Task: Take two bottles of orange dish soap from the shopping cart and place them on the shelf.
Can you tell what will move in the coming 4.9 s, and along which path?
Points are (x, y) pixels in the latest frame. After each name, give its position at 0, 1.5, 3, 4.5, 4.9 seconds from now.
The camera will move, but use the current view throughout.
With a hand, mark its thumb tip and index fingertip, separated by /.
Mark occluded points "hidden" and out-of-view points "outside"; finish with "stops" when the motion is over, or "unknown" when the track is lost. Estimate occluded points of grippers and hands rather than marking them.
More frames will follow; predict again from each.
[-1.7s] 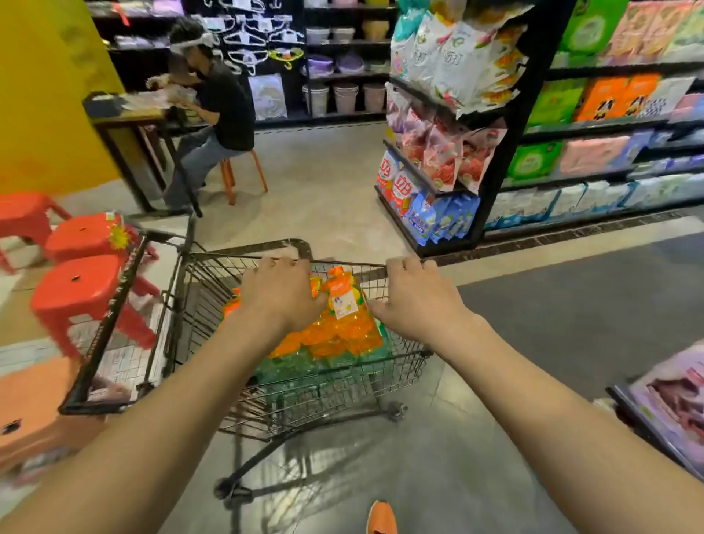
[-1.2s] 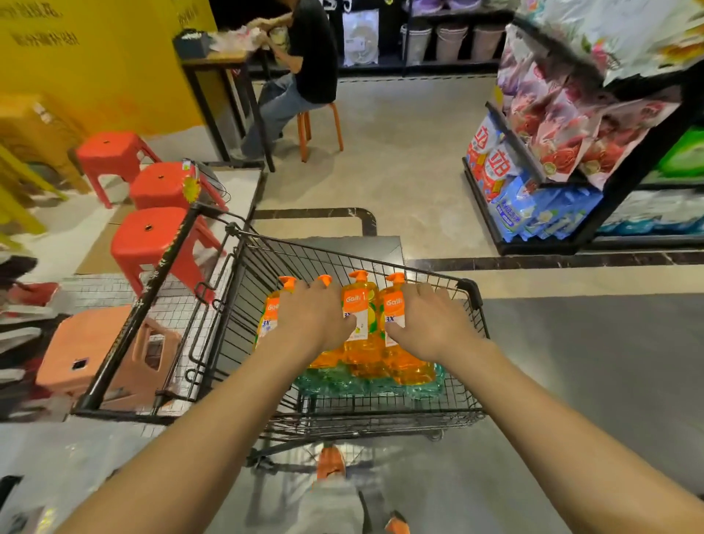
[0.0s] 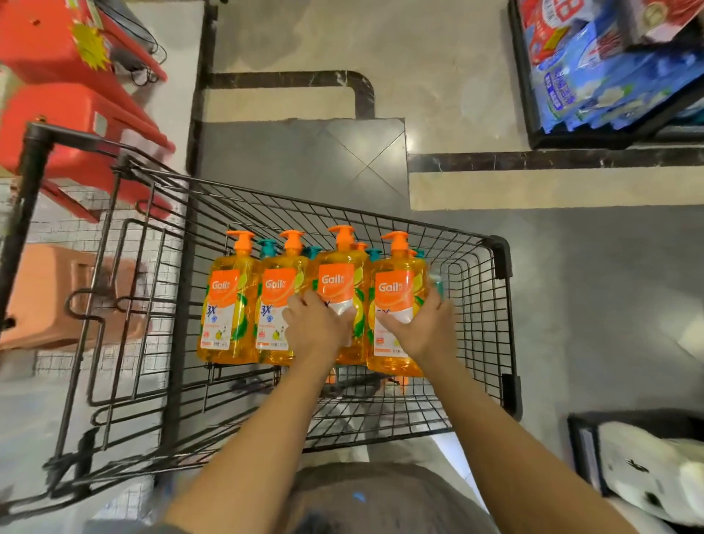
orange dish soap pump bottle: (341, 302) (361, 310) hidden hidden hidden
orange dish soap pump bottle: (397, 310) (433, 316) hidden hidden hidden
left hand: (353, 306)/(311, 292) (394, 319)/(364, 313) unknown
right hand: (373, 313)/(428, 293) (424, 322)/(439, 312) unknown

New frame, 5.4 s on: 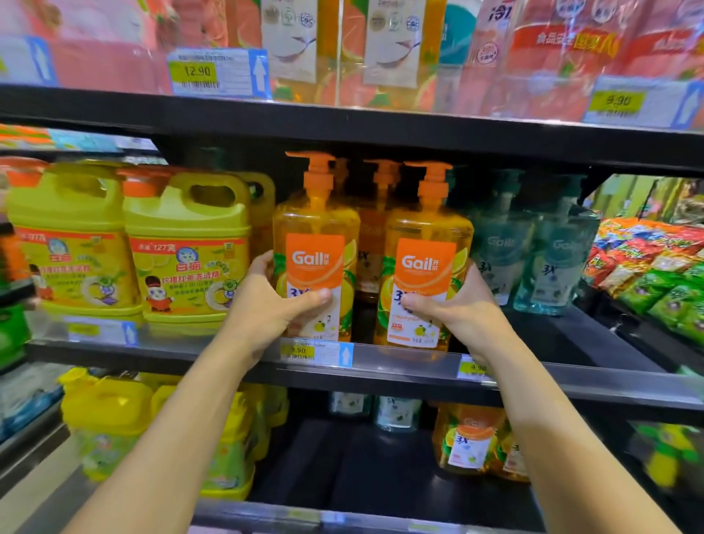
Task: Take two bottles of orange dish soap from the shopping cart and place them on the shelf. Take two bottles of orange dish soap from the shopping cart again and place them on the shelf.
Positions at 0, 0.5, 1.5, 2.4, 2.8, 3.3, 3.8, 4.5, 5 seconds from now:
orange dish soap pump bottle: (316, 264) (321, 258) (310, 251) (306, 259) (306, 259) hidden hidden hidden hidden
orange dish soap pump bottle: (424, 274) (411, 271) (380, 258) (385, 261) (385, 261) hidden hidden hidden hidden
left hand: (334, 295)/(284, 250) (357, 277)/(329, 203) (327, 259)/(307, 215) (296, 369)/(268, 309) outside unknown
right hand: (397, 304)/(430, 260) (388, 296)/(462, 211) (361, 276)/(411, 237) (323, 379)/(359, 326) outside/(197, 428) unknown

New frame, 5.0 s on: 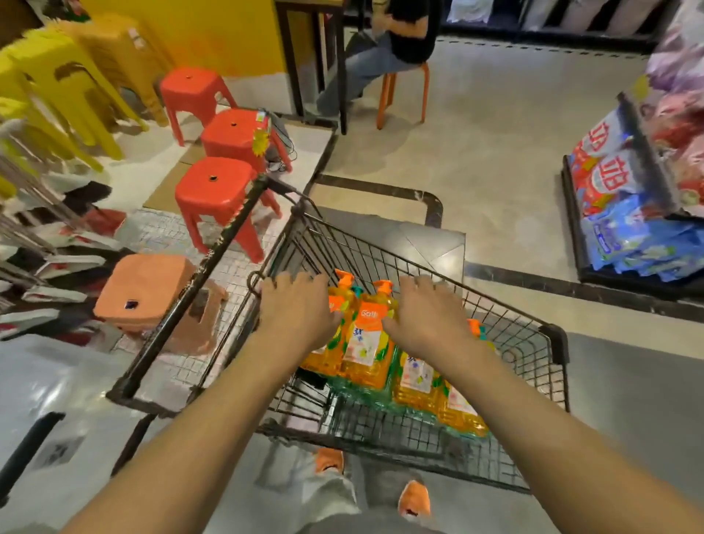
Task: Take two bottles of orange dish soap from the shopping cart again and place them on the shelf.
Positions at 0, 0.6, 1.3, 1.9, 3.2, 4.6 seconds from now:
orange dish soap pump bottle: (370, 340) (370, 340) (377, 338) (390, 341) hidden hidden
left hand: (343, 308)/(317, 283) (335, 325)/(318, 319) (346, 331)/(314, 318) (358, 338)/(343, 342) unknown
right hand: (381, 314)/(404, 286) (350, 334)/(384, 318) (365, 328)/(390, 334) (387, 335)/(414, 330) unknown

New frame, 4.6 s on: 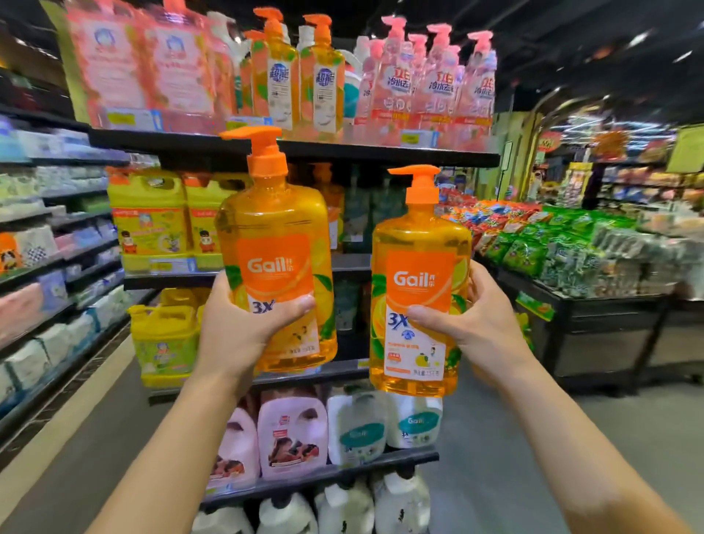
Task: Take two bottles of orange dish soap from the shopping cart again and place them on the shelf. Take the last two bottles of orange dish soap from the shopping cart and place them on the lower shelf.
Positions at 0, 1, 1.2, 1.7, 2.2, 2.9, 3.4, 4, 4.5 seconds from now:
orange dish soap pump bottle: (278, 272) (289, 195) (284, 202) (279, 220) (282, 221) (287, 219) stops
orange dish soap pump bottle: (419, 301) (375, 196) (364, 197) (341, 221) (340, 223) (338, 222) stops
left hand: (310, 304)/(267, 264) (319, 223)/(295, 200) (311, 226)/(290, 205) (307, 234)/(275, 228) (308, 226)/(269, 219) (311, 218)/(276, 182) (306, 216)/(272, 181) (318, 255)/(293, 241) (226, 321)/(189, 314)
right hand: (409, 313)/(436, 262) (370, 216)/(389, 183) (360, 217)/(379, 183) (338, 234)/(354, 201) (337, 226)/(349, 207) (333, 227)/(354, 197) (327, 225)/(348, 195) (344, 255)/(349, 237) (254, 306)/(256, 279)

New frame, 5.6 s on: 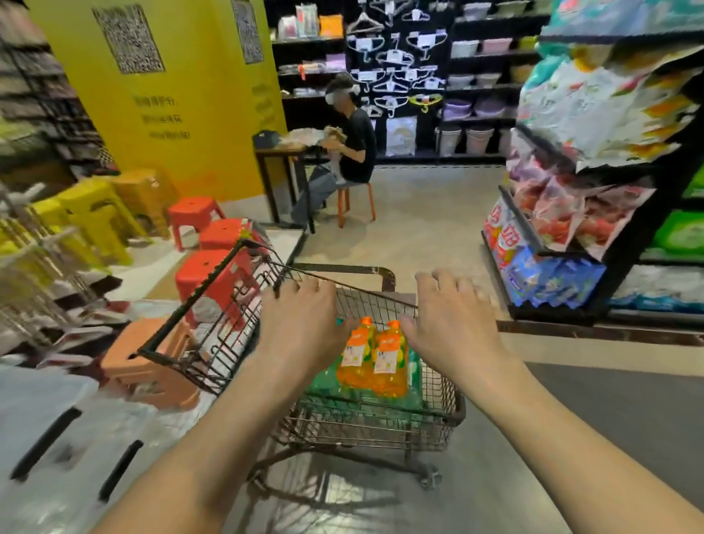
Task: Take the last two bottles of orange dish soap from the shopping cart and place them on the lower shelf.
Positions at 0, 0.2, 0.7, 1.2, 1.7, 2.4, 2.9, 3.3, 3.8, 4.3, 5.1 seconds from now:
orange dish soap pump bottle: (357, 355) (357, 355) (357, 355) (357, 355) (357, 355) (359, 355) (365, 360) (373, 362) (359, 350) (363, 296) (472, 277)
orange dish soap pump bottle: (391, 361) (391, 361) (391, 361) (391, 361) (391, 361) (390, 362) (400, 357) (408, 357) (407, 352) (415, 301) (565, 393)
left hand: (358, 317)/(329, 292) (354, 295)/(329, 270) (314, 268)/(298, 260) (333, 292)/(323, 284) (358, 330)/(348, 323) (367, 345)/(341, 330) (379, 350)/(345, 346) (388, 341)/(357, 356) (373, 341)/(352, 337) (368, 295)/(359, 285) (447, 296)/(488, 261)
right hand: (398, 311)/(420, 281) (390, 284)/(407, 261) (343, 268)/(357, 254) (356, 297)/(372, 288) (370, 333)/(384, 330) (375, 345)/(404, 357) (388, 348)/(404, 347) (398, 346)/(408, 350) (395, 340)/(413, 342) (403, 302)/(433, 284) (508, 369)/(699, 388)

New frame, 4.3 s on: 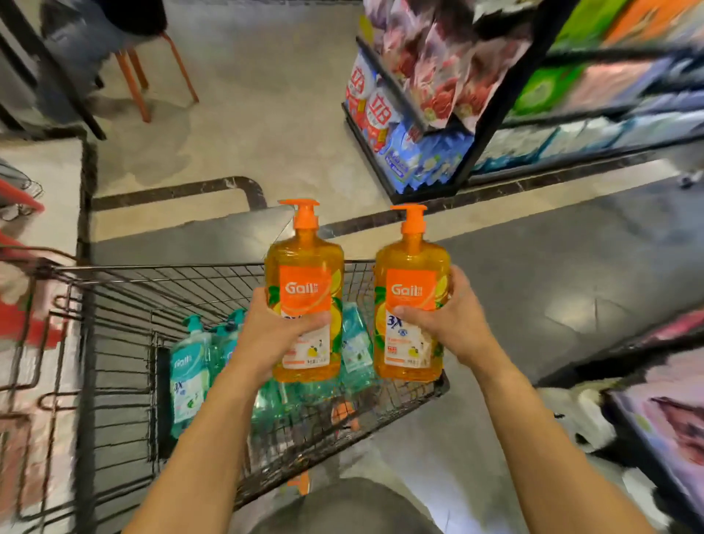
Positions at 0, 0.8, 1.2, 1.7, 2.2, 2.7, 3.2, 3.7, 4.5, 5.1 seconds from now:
orange dish soap pump bottle: (305, 305) outside hidden hidden hidden hidden hidden outside outside outside
orange dish soap pump bottle: (410, 306) outside hidden hidden hidden hidden hidden hidden hidden hidden
left hand: (330, 319)/(293, 289) outside unknown
right hand: (396, 317)/(428, 267) outside unknown

